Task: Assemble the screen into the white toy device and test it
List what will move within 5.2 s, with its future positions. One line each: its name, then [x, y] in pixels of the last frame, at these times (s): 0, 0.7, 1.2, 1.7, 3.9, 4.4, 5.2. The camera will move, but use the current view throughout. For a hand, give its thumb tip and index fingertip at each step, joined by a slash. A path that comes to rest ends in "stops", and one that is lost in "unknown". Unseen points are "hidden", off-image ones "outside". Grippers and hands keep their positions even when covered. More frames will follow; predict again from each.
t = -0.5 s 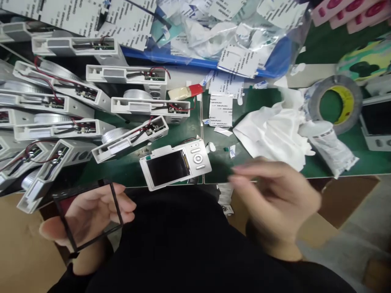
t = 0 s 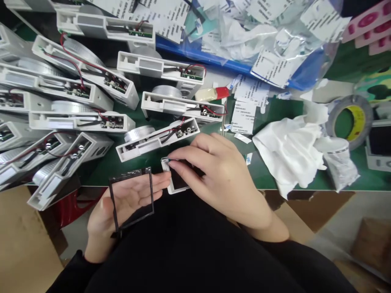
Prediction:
black-framed clear screen cover: [132, 199] [141, 197] [154, 203] [156, 203] [162, 194] [158, 193] [147, 208]
white toy camera: [182, 173] [198, 170] [210, 170] [213, 171] [218, 169] [217, 170] [208, 168]
clear protective film: [178, 175] [193, 174] [218, 182] [205, 171] [235, 177] [263, 162] [334, 125]
left hand: [104, 194]/[153, 177] [111, 192]/[160, 172] [128, 203]/[169, 174] [132, 211]/[170, 173] [138, 200]/[173, 167] [130, 193]/[171, 165] [110, 201]/[166, 176]
right hand: [174, 159]/[172, 160] [201, 177]/[196, 180] [241, 182]/[236, 189] [274, 166]/[274, 172] [261, 178]/[253, 183] unknown

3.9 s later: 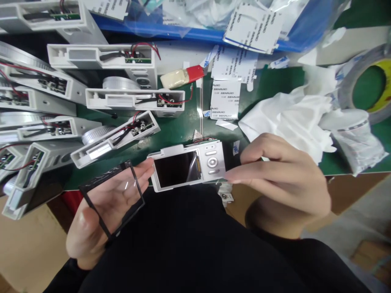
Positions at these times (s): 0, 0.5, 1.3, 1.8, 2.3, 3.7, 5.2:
black-framed clear screen cover: [114, 200] [110, 199] [87, 219] hidden hidden hidden [152, 243]
white toy camera: [186, 165] [187, 166] [184, 167] [177, 168] stops
clear protective film: [205, 173] [230, 155] [305, 102] hidden hidden hidden hidden
left hand: [77, 211]/[135, 169] [70, 205]/[133, 166] [35, 218]/[117, 182] unknown

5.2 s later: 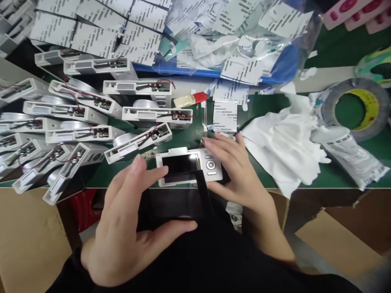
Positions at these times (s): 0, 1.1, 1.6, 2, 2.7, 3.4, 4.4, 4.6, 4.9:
black-framed clear screen cover: [176, 198] hidden [158, 168] [170, 166] [190, 163] stops
white toy camera: [190, 167] hidden [193, 164] [195, 161] [199, 160] stops

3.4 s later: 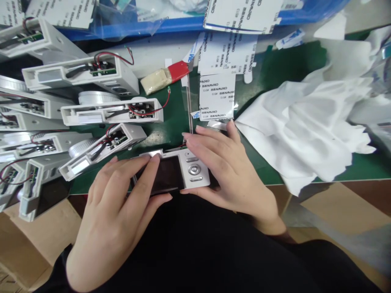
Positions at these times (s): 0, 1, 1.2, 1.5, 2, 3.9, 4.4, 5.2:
black-framed clear screen cover: [160, 175] [163, 173] [163, 174] [162, 173] [158, 174] [125, 250] [121, 255] [135, 237]
white toy camera: [171, 170] [173, 170] [174, 170] [173, 170] [168, 171] [134, 235] [132, 243] [145, 228]
left hand: [161, 191]/[161, 158] [167, 191]/[162, 158] [166, 190]/[163, 159] [166, 186]/[166, 155] [127, 184]/[133, 162] unknown
right hand: [180, 189]/[178, 145] [182, 189]/[179, 149] [183, 188]/[176, 155] [185, 188]/[176, 161] [178, 185]/[175, 162] [135, 232]/[142, 190] [135, 242]/[145, 215] [146, 225]/[156, 196]

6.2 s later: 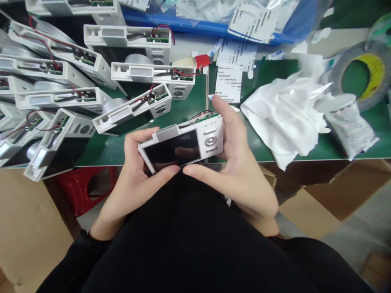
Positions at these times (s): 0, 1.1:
black-framed clear screen cover: [173, 152] [171, 163]
white toy camera: [181, 146] [182, 155]
left hand: [182, 172]/[158, 133] [178, 177]/[158, 145]

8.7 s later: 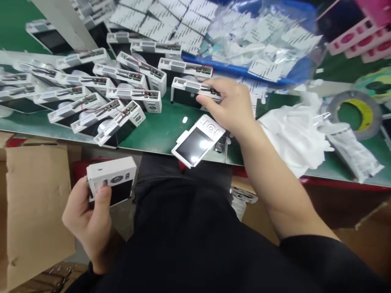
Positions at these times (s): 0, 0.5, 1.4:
black-framed clear screen cover: [115, 194] [85, 229] [139, 139]
white toy camera: [112, 180] [77, 220] [152, 123]
white toy camera: [195, 92] [191, 99] [192, 90]
left hand: [102, 193]/[99, 184] [72, 223]/[66, 215] [128, 112]/[153, 126]

